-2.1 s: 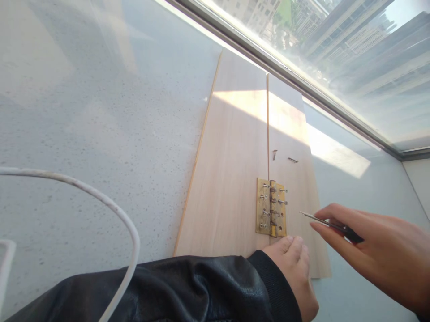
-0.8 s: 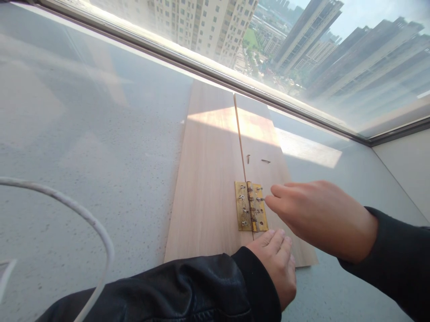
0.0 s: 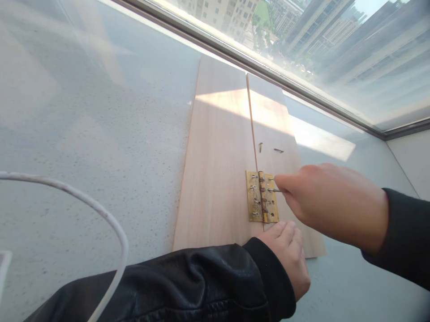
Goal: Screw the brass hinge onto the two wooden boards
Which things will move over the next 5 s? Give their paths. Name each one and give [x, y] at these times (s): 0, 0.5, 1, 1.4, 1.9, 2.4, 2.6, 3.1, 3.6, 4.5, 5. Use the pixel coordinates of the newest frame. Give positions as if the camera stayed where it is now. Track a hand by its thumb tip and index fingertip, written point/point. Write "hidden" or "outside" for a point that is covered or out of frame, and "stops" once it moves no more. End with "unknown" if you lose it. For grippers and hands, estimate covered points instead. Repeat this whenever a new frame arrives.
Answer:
black-handled screwdriver: [284, 191] [285, 190] [295, 189] [303, 188] [313, 187] [300, 188] [301, 188] [304, 190] [307, 188] [301, 191] [311, 186]
left hand: [309, 251]/[300, 241] [310, 251]/[302, 235] [308, 252]/[301, 241] [307, 250]/[300, 241] [310, 253]/[303, 240] [309, 252]/[305, 239] [306, 245]/[301, 233] [299, 247]/[297, 237] [309, 245]/[303, 236] [308, 259]/[301, 252] [255, 193]/[236, 205]
right hand: [294, 192]/[297, 200] [294, 188]/[296, 198] [290, 189]/[290, 200] [294, 197]/[291, 205] [288, 188]/[301, 195] [275, 189]/[287, 182] [283, 187]/[288, 187] [304, 181]/[293, 176] [297, 186]/[294, 184] [292, 189]/[297, 182] [322, 181]/[324, 179]

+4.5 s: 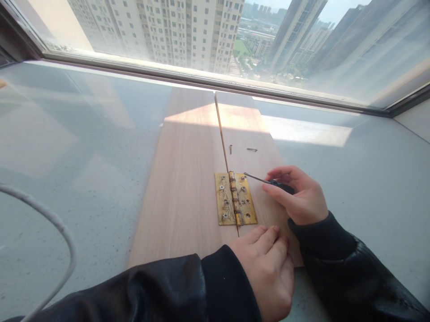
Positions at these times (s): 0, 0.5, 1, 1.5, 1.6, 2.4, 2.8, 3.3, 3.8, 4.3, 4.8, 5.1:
black-handled screwdriver: [274, 183] [282, 176] [295, 166] [279, 172] [275, 173] [254, 179] [261, 176] [257, 177] [247, 181] [247, 181] [247, 180] [256, 178]
left hand: [296, 264]/[291, 257] [214, 191]/[197, 207] [215, 172]/[204, 183] [215, 175]/[203, 184] [215, 175]/[204, 184] stops
right hand: [263, 183]/[270, 176] [288, 169]/[293, 167] [294, 158]/[296, 143] [261, 173]/[287, 174] [256, 174]/[282, 175] [240, 186]/[256, 174] [249, 182]/[263, 176] [244, 175]/[242, 172] [235, 162]/[249, 182] unknown

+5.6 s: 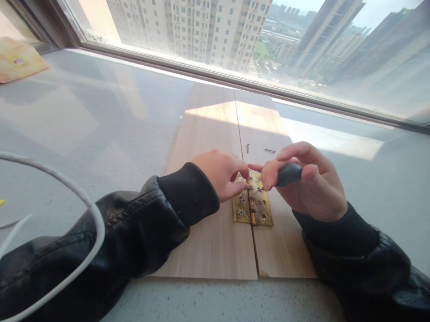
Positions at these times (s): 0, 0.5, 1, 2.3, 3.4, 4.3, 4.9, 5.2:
black-handled screwdriver: [282, 176] [300, 167] [326, 158] [292, 178] [300, 167] [309, 176] [310, 177] [304, 171]
small metal screw: [259, 189] [262, 190] hidden [267, 189] [270, 190] stops
left hand: [245, 184]/[242, 182] [264, 190]/[261, 187] [264, 189]/[260, 188] [263, 188]/[262, 185] [268, 191]/[260, 187] [268, 190]/[265, 188] stops
right hand: [313, 167]/[281, 160] [330, 142]/[298, 151] [365, 126]/[332, 143] [316, 170]/[285, 153] [314, 156]/[298, 145] [313, 183]/[299, 165] [295, 172]/[328, 183] [298, 177]/[292, 171]

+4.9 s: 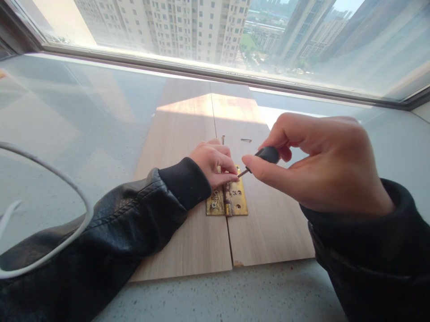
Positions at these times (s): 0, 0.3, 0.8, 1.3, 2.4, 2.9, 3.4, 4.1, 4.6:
black-handled screwdriver: [261, 159] [252, 154] [257, 156] [245, 157] [256, 158] [257, 155] [252, 159] [260, 154] [279, 142]
right hand: [247, 156]/[276, 164] [245, 161]/[244, 156] [239, 163]/[270, 163] [244, 160]/[235, 157] [246, 161]/[257, 157] [238, 149]/[261, 155] [249, 165]/[248, 157] [249, 143]/[276, 154] [281, 120]/[298, 135]

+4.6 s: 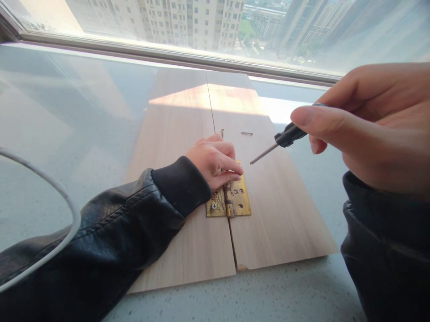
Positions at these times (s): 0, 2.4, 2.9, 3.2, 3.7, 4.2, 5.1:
black-handled screwdriver: [288, 136] hidden [257, 159] [260, 156] [266, 152] [258, 158] [252, 149]
left hand: [242, 174]/[242, 175] [231, 171]/[238, 171] [233, 174]/[239, 173] [239, 177]/[240, 175] [238, 176]/[239, 174] [236, 177]/[239, 175] [260, 168]/[262, 167]

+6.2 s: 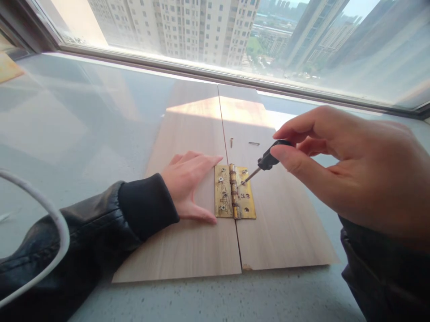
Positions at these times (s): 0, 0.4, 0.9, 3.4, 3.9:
left hand: [215, 222]/[219, 160] [219, 219]/[222, 161] [219, 217]/[222, 168] [259, 181]/[242, 178] [246, 174]/[251, 177]
right hand: [278, 150]/[281, 147] [281, 151]/[285, 151] [287, 157]/[276, 152] unknown

